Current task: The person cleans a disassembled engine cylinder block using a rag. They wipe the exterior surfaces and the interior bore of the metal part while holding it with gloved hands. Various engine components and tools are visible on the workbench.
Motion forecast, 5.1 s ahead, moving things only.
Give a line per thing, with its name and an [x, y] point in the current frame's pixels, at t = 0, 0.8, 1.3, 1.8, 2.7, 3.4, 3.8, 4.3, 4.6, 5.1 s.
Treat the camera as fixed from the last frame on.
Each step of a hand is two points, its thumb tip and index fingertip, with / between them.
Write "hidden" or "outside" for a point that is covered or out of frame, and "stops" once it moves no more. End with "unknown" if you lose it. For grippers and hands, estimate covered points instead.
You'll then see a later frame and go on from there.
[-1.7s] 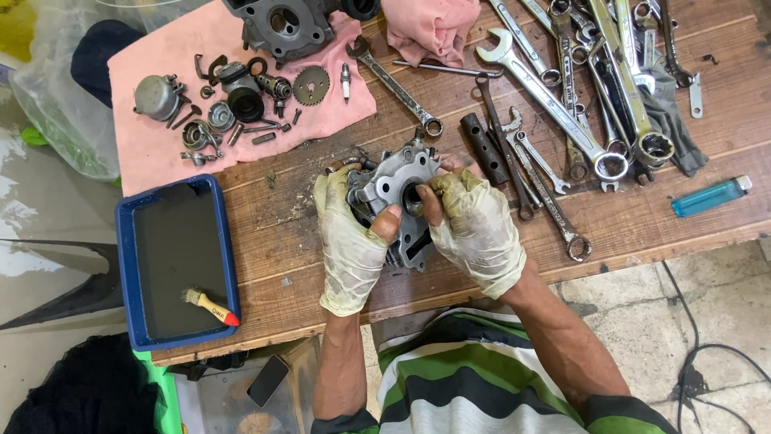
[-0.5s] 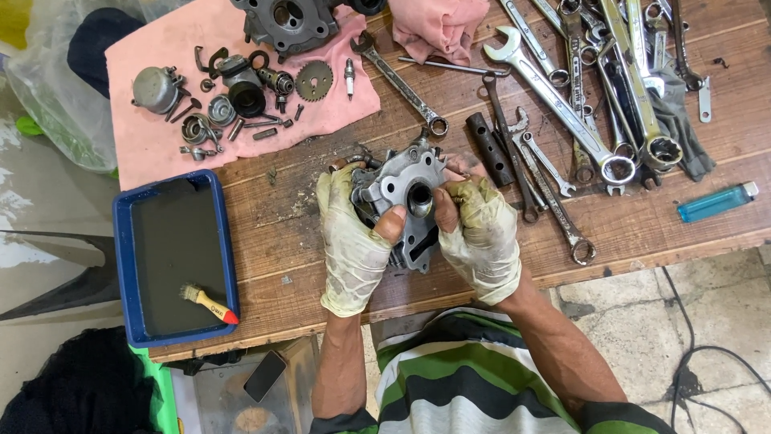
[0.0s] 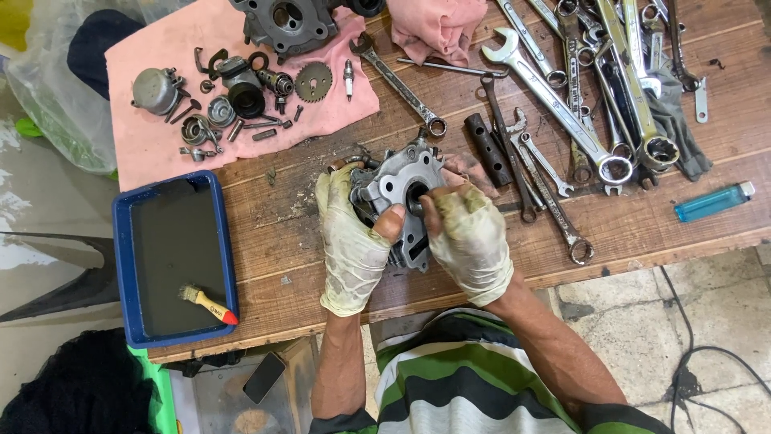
right hand: [424, 198]/[428, 203] [430, 189]/[426, 196] [436, 173]/[433, 189] [424, 195]/[431, 186] [417, 182]/[422, 185] [445, 180]/[443, 184] [435, 194]/[434, 195] [432, 207]/[418, 200] [417, 198]/[418, 195] [430, 190]/[436, 189]

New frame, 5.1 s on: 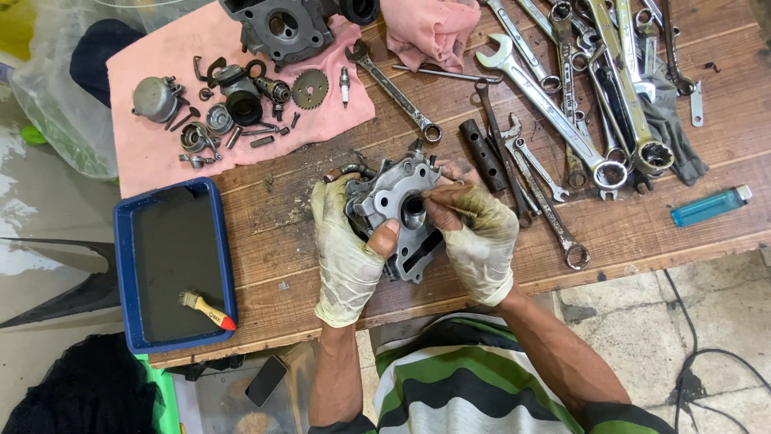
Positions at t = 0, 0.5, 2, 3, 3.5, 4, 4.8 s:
grey metal cylinder head: [396, 217] [397, 217] [404, 218] [375, 221] [367, 217] [367, 222] [358, 223]
dirty pink rag: [457, 172] [457, 172] [457, 172] [457, 172] [457, 172] [434, 193] [421, 196]
thin metal pick: [452, 209] [451, 208] [499, 211] hidden hidden hidden [496, 215]
left hand: [401, 219]/[358, 172] [402, 220]/[356, 173] [403, 221]/[364, 172] [363, 224]/[322, 175] [354, 212]/[319, 169] [353, 218]/[319, 177] [354, 219]/[319, 179]
right hand: [423, 197]/[429, 196] [431, 196]/[431, 196] [483, 199]/[494, 203] [467, 198]/[484, 143] [467, 210]/[495, 184] [439, 204]/[445, 193] [383, 230]/[377, 221]

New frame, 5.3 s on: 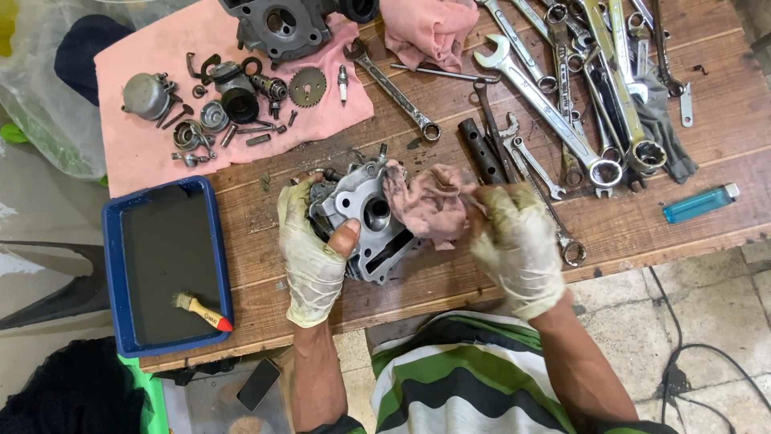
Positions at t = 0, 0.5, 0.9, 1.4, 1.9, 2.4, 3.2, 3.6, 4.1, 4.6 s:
thin metal pick: hidden hidden hidden hidden [486, 217] [500, 211] [502, 215] [499, 217] [550, 214] [462, 190]
right hand: [470, 212]/[468, 201] [489, 230]/[492, 213] [482, 223]/[482, 201] [490, 227]/[492, 210] [483, 255]/[494, 224] [492, 257]/[506, 230] [492, 255]/[500, 231] [511, 254]/[511, 226] [577, 249]/[558, 212] [436, 205]/[430, 202]

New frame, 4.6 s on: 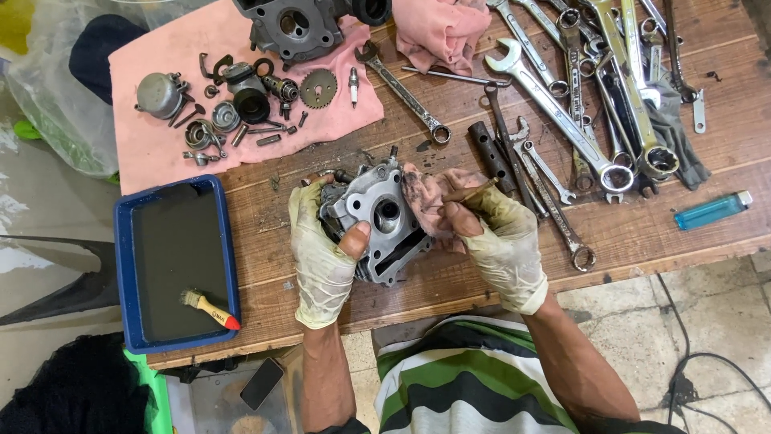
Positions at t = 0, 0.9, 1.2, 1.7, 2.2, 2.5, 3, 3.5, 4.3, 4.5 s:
dirty pink rag: [441, 199] [454, 194] [457, 193] [450, 192] [403, 204] [406, 194] [446, 195] [399, 196] [426, 181] [391, 195]
thin metal pick: [475, 193] hidden hidden [411, 220] hidden hidden hidden hidden hidden hidden
right hand: [448, 208]/[442, 205] [407, 216]/[407, 210] [395, 220]/[401, 222] [393, 230]/[393, 210] [420, 226]/[415, 221] [418, 222]/[410, 219] [404, 218]/[399, 225] [397, 222]/[391, 204] [393, 219]/[396, 221] [391, 213]/[392, 212]

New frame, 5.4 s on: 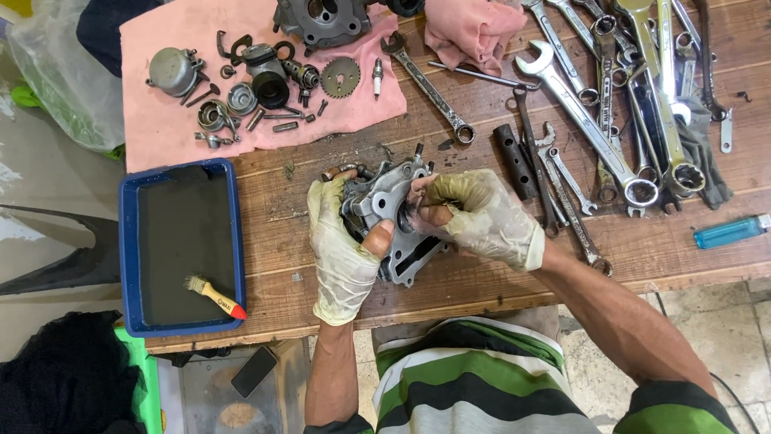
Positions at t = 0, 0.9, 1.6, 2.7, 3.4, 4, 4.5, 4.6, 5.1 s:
dirty pink rag: [424, 205] [450, 194] [465, 192] [433, 217] [465, 193] [467, 191] [422, 212] [421, 212] [477, 200]
right hand: [416, 212]/[414, 211] [442, 235]/[433, 229] [422, 227]/[419, 220] [416, 210]/[411, 211] [420, 219]/[418, 219] [419, 206]/[416, 211] [421, 203]/[412, 207] [419, 207]/[411, 210] [407, 231]/[410, 226]

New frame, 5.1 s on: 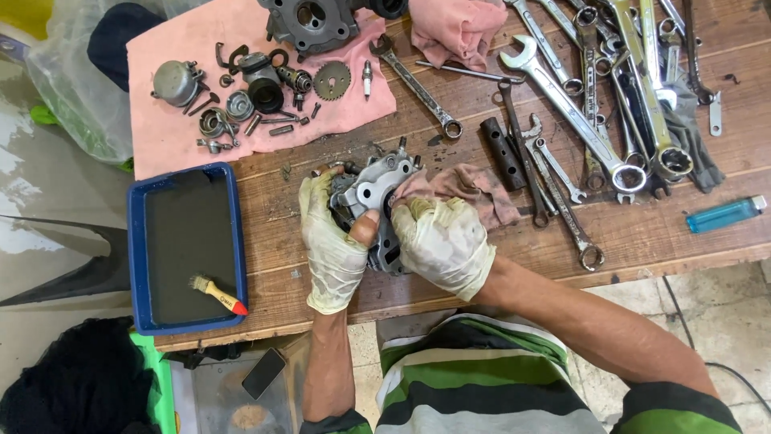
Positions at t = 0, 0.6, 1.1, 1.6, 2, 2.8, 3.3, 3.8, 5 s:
dirty pink rag: [464, 190] [451, 241] [404, 206] [407, 203] [406, 206] [410, 205] [450, 185] [443, 181] [443, 201]
right hand: [397, 223]/[400, 219] [395, 202]/[405, 206] [406, 203]/[405, 212] [404, 199]/[409, 199] [403, 197]/[416, 207] [398, 215]/[393, 221] [411, 215]/[412, 219] [411, 208]/[404, 207] [495, 159]/[502, 145]

